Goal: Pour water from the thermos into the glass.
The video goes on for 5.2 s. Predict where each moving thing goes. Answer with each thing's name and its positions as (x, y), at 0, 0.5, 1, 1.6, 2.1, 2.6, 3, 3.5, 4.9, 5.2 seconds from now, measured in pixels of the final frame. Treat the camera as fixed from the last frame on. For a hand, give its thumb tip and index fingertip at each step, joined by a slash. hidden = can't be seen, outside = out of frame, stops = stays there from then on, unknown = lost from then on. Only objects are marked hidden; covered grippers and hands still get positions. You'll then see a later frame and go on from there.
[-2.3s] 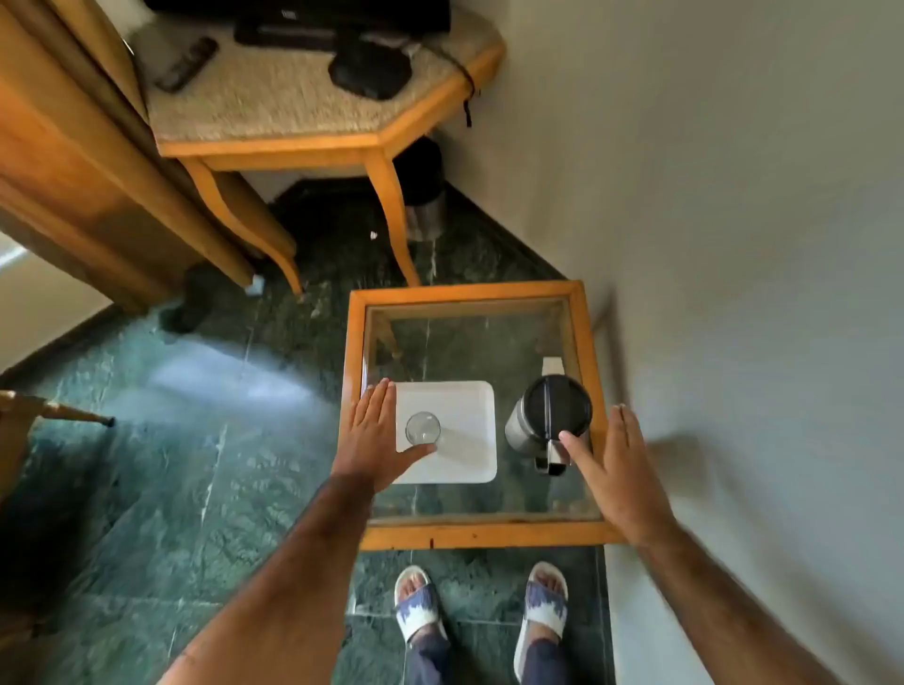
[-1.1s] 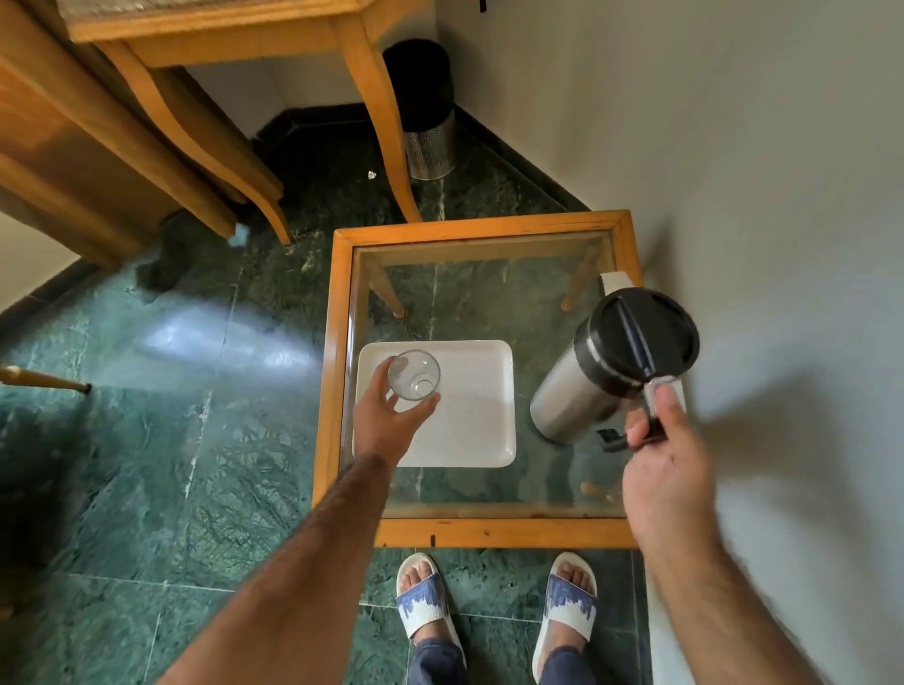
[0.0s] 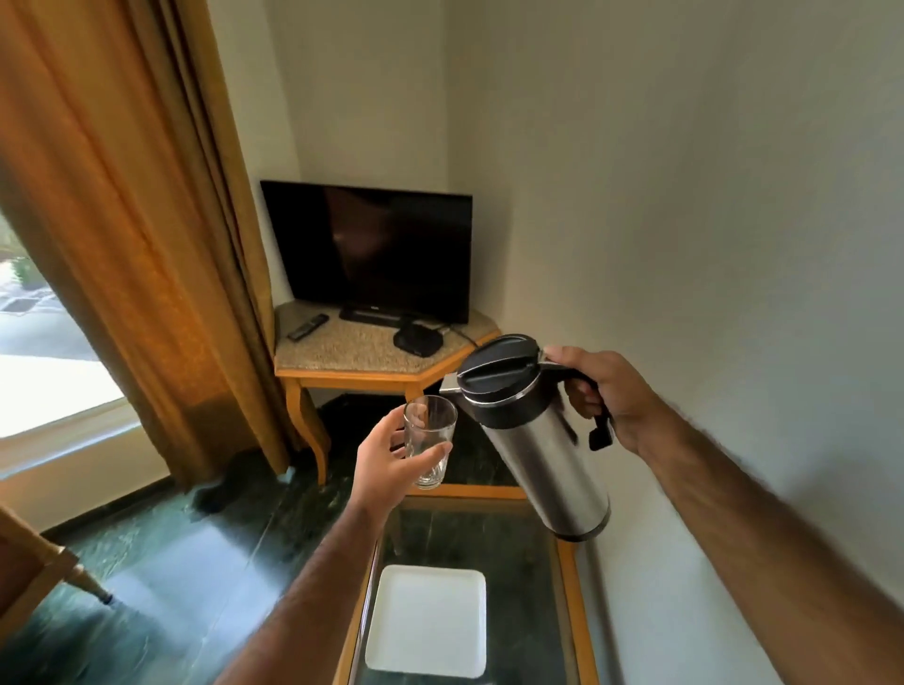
clear drinking glass: (429, 438) (404, 426) (400, 430) (395, 426) (391, 428) (387, 419) (387, 418) (385, 423) stops
steel thermos with black lid and handle: (534, 441) (529, 392) (539, 377) (528, 342) (525, 334) (522, 329) (529, 329) (530, 333) (524, 346) (524, 345)
left hand: (447, 447)/(424, 411) (431, 428)/(407, 387) (425, 434)/(403, 395) (420, 428)/(401, 392) (414, 427)/(397, 393) (412, 419)/(391, 387) (412, 415)/(392, 385) (413, 423)/(391, 390) stops
right hand: (550, 348)/(588, 384) (453, 290)/(511, 298) (415, 298)/(469, 290) (394, 267)/(448, 249) (386, 266)/(439, 249) (381, 265)/(435, 244) (387, 261)/(440, 240) (391, 261)/(444, 239) (380, 266)/(439, 246) (380, 268)/(436, 248)

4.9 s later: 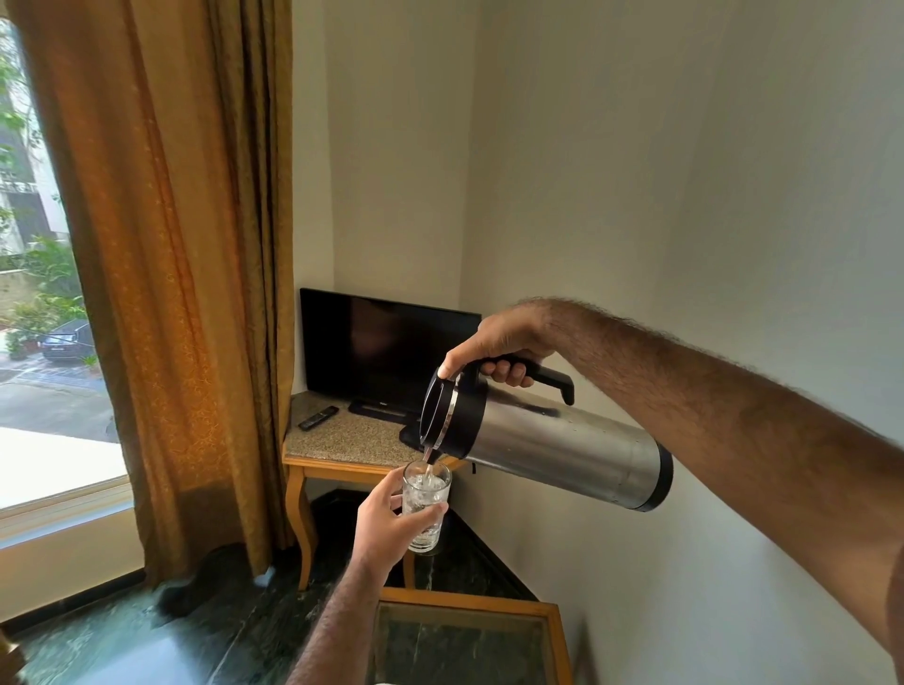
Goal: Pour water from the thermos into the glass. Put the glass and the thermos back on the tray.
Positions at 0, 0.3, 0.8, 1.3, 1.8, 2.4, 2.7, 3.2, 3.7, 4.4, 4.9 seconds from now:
clear drinking glass: (425, 506) (425, 508) (423, 506) (426, 509) (421, 508) (426, 509) (423, 533) (422, 611) outside outside outside
steel thermos with black lid and handle: (545, 442) (546, 441) (544, 440) (547, 446) (539, 458) (504, 483) (516, 513) (522, 581) (533, 656) outside outside
left hand: (445, 508)/(427, 476) (446, 510)/(426, 476) (444, 508)/(422, 472) (446, 512)/(424, 477) (444, 511)/(421, 476) (447, 516)/(423, 482) (442, 547)/(414, 513) (441, 634)/(419, 601) outside/(425, 680) outside outside
right hand: (442, 376)/(487, 366) (442, 377)/(485, 367) (439, 377)/(482, 366) (441, 380)/(485, 369) (450, 383)/(497, 379) (534, 393)/(537, 423) (548, 465)/(544, 494) (557, 581)/(549, 595) (567, 677)/outside outside outside

